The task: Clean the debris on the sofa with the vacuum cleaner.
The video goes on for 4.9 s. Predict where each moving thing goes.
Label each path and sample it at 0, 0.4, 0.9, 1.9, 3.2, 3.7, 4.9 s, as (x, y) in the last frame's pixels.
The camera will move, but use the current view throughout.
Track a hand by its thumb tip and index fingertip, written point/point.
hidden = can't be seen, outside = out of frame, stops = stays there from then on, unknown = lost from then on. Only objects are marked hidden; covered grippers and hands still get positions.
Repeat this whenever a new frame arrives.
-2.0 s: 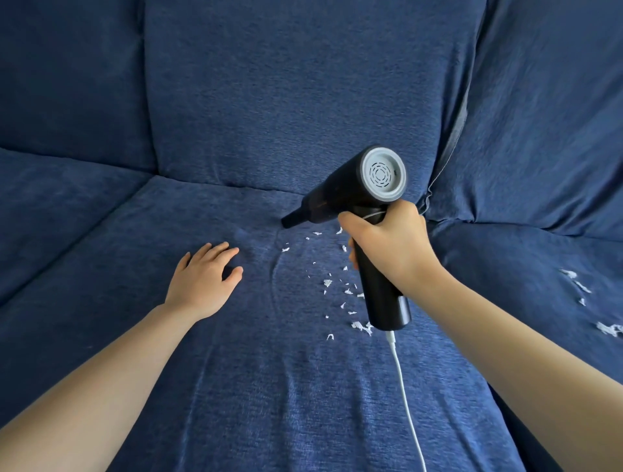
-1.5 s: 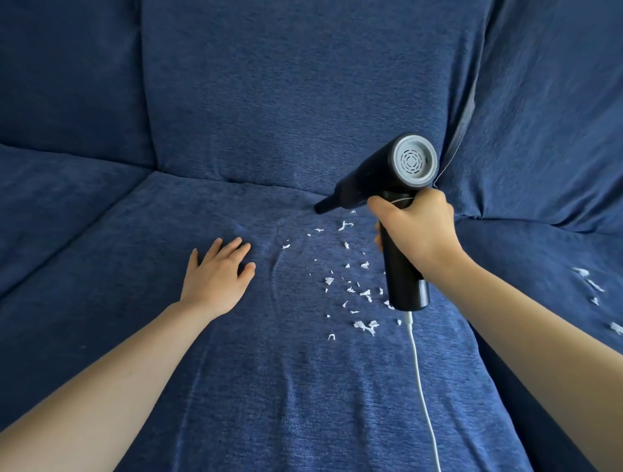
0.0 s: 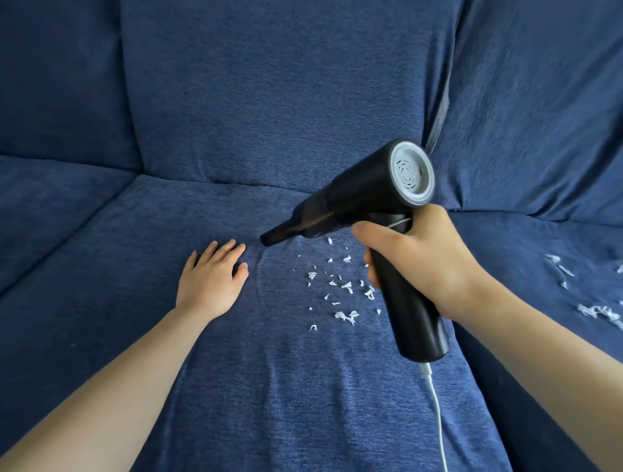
black handheld vacuum cleaner: (375, 194) (417, 194) (417, 212) (460, 224) (485, 255) (532, 263) (581, 324)
left hand: (242, 261)/(241, 241) (242, 262)/(239, 240) (265, 282)/(259, 255) (263, 283)/(258, 256) (258, 296)/(254, 268) (256, 301)/(252, 272) (254, 315)/(251, 284)
right hand: (358, 230)/(371, 252) (402, 225)/(416, 254) (399, 254)/(412, 284) (442, 262)/(460, 298) (472, 308)/(495, 349) (509, 306)/(534, 354) (551, 399)/(591, 448)

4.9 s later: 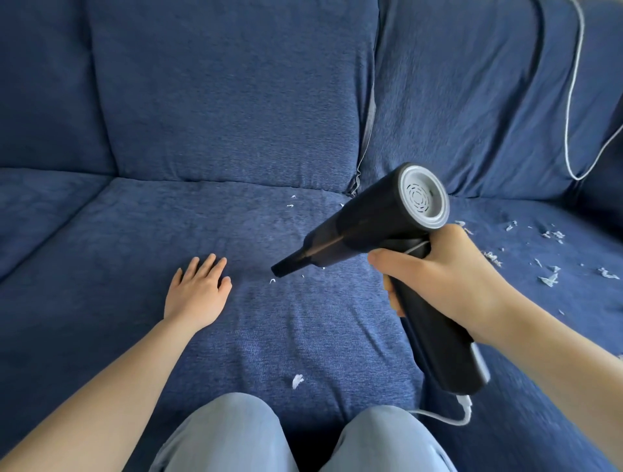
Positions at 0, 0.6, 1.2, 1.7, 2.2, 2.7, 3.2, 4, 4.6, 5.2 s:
black handheld vacuum cleaner: (386, 219) (421, 217) (418, 206) (399, 197) (375, 191) (338, 170) (338, 160) (397, 170) (417, 223) (553, 458)
left hand: (225, 275)/(221, 254) (225, 277)/(222, 256) (229, 272)/(224, 253) (248, 260)/(243, 242) (255, 250)/(249, 233) (256, 245)/(253, 227) (257, 241)/(254, 222) (255, 247)/(251, 229) (258, 275)/(253, 256) (254, 332)/(250, 300)
right hand: (376, 259)/(395, 281) (417, 250)/(432, 279) (411, 234)/(427, 259) (391, 223)/(401, 245) (368, 214)/(381, 233) (332, 187)/(343, 203) (331, 176)/(341, 190) (390, 189)/(393, 207) (403, 262)/(415, 281) outside

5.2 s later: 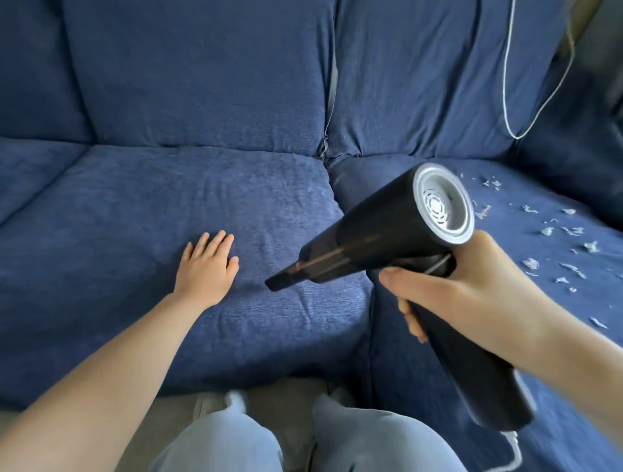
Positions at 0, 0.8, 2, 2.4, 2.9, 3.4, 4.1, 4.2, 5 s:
black handheld vacuum cleaner: (401, 234) (432, 159) (477, 156) (472, 144) (491, 143) (509, 134) (497, 126) (494, 125) (532, 134)
left hand: (233, 255)/(228, 233) (324, 219)/(329, 203) (406, 214)/(413, 200) (411, 205)/(418, 200) (414, 201)/(425, 198) (417, 197)/(427, 195) stops
right hand: (387, 279)/(413, 308) (419, 181)/(428, 201) (462, 172)/(465, 189) (458, 158)/(460, 175) (473, 157)/(475, 172) (494, 148)/(496, 161) (485, 139)/(486, 148) (484, 139)/(482, 149) (515, 146)/(519, 158)

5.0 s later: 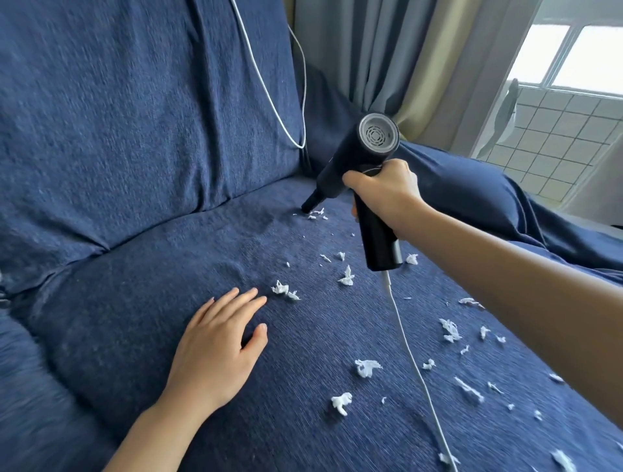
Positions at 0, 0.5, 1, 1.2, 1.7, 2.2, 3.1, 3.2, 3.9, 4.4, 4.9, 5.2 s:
black handheld vacuum cleaner: (360, 156) (387, 157) (353, 155) (377, 153) (387, 167) (433, 180) (472, 194) (484, 196) (476, 205) (483, 226) (571, 253) (558, 253)
left hand: (263, 323)/(267, 290) (263, 323)/(266, 291) (262, 322)/(266, 288) (262, 323)/(264, 291) (263, 324)/(263, 292) (263, 326)/(261, 296) (260, 328)/(260, 299) (260, 326)/(260, 299) (257, 322)/(259, 296) (256, 327)/(257, 295) (256, 325)/(258, 295) (282, 320)/(278, 293)
right hand: (349, 178)/(357, 192) (375, 180)/(380, 194) (342, 179)/(350, 194) (364, 180)/(372, 194) (372, 199)/(378, 212) (420, 209)/(424, 228) (451, 234)/(460, 257) (463, 236)/(470, 257) (448, 259)/(457, 279) (455, 291)/(467, 323) (545, 309)/(575, 348) (539, 306)/(556, 333)

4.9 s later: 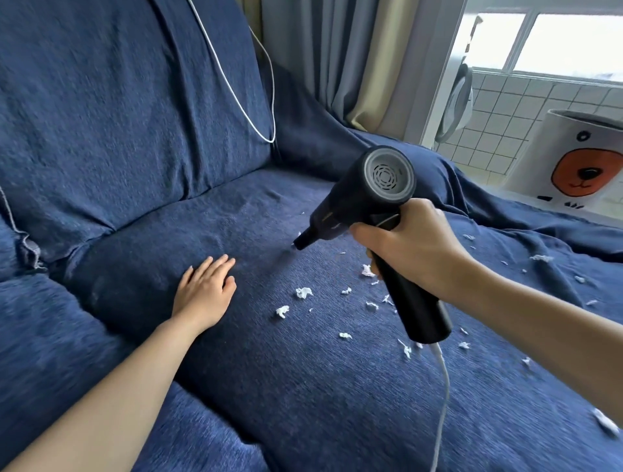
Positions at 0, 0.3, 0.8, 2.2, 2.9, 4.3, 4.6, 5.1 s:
black handheld vacuum cleaner: (366, 199) (373, 201) (365, 173) (381, 159) (408, 163) (408, 171) (428, 172) (447, 176)
left hand: (229, 274)/(231, 255) (248, 269)/(245, 253) (276, 253)/(273, 238) (293, 243)/(291, 229) (288, 246)/(288, 232) (285, 248)/(286, 234) stops
right hand: (356, 228)/(371, 246) (365, 230)/(377, 245) (357, 195)/(365, 209) (376, 173)/(380, 183) (399, 182)/(403, 192) (398, 192)/(405, 205) (414, 194)/(421, 205) (431, 201)/(437, 211)

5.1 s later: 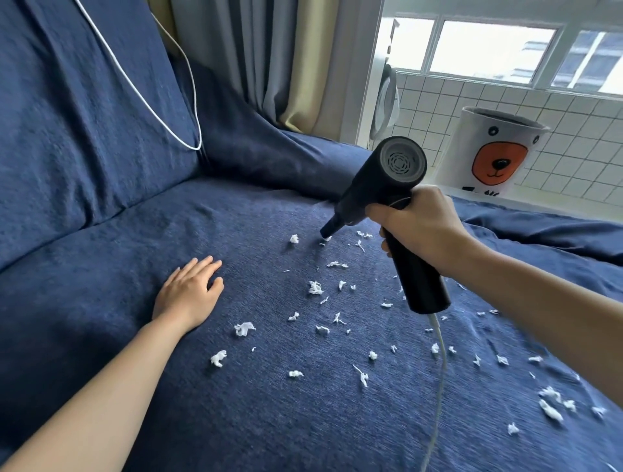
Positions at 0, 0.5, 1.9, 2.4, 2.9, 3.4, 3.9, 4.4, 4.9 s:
black handheld vacuum cleaner: (384, 185) (368, 192) (379, 223) (406, 242) (436, 267) (390, 313) (370, 348) (387, 352) (372, 327)
left hand: (218, 275)/(217, 257) (215, 280)/(213, 261) (202, 314)/(206, 292) (196, 328)/(202, 307) (194, 334)/(201, 311) (194, 346)/(198, 323) stops
right hand: (370, 212)/(378, 222) (357, 219)/(366, 234) (370, 260)/(386, 276) (397, 276)/(413, 298) (420, 313)/(439, 330) (373, 370)/(402, 390) (362, 422)/(396, 441) (375, 435)/(408, 458) (362, 398)/(393, 425)

